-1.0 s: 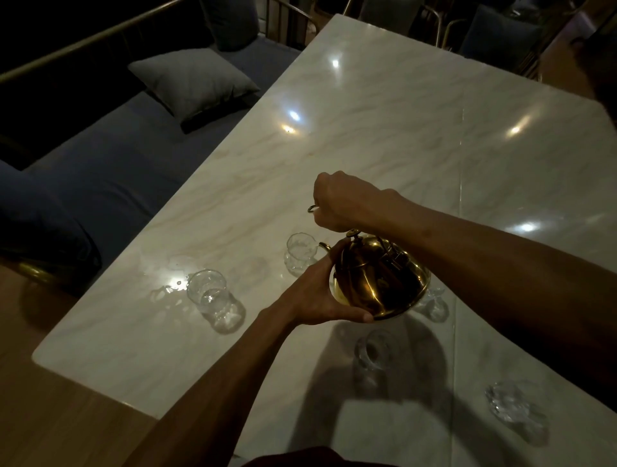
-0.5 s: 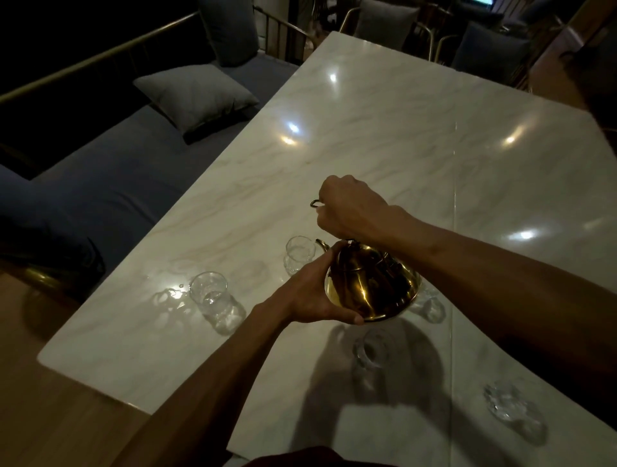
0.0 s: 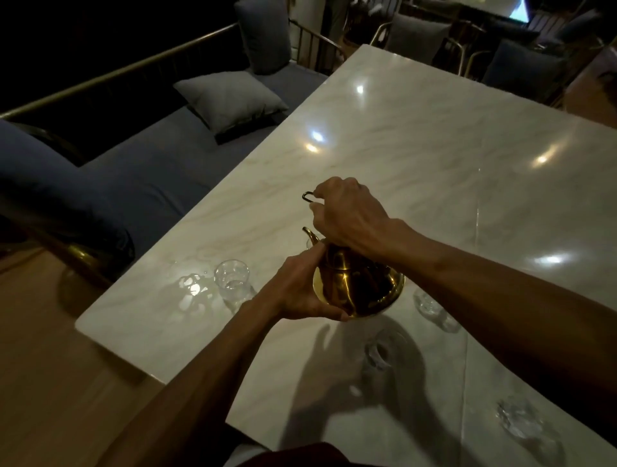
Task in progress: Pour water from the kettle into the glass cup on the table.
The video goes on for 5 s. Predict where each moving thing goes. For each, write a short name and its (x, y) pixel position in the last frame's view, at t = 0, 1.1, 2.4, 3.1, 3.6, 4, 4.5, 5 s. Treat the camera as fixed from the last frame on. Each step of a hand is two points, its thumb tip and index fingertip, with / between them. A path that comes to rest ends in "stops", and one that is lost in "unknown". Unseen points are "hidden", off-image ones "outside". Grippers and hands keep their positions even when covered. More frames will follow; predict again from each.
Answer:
gold metal kettle: (357, 276) (297, 286) (294, 276) (294, 274) (293, 272) (292, 269) (298, 282) (333, 294)
left hand: (352, 314)/(340, 241) (303, 323)/(272, 258) (306, 303)/(273, 251) (309, 301)/(272, 252) (312, 299)/(263, 251) (310, 294)/(261, 246) (314, 315)/(279, 255) (337, 332)/(310, 247)
right hand: (310, 201)/(317, 190) (218, 246)/(218, 228) (212, 248)/(207, 231) (208, 246)/(203, 228) (205, 243)/(202, 228) (199, 240)/(197, 224) (222, 237)/(222, 217) (296, 220)/(306, 212)

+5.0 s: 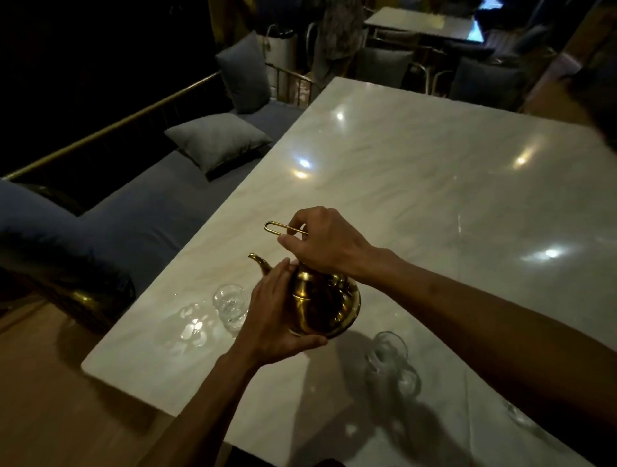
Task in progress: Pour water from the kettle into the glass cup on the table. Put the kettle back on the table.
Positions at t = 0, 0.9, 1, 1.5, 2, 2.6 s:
gold metal kettle: (320, 299) outside outside outside outside outside
left hand: (329, 334)/(297, 260) outside outside outside outside outside
right hand: (278, 234)/(287, 227) outside outside outside outside outside

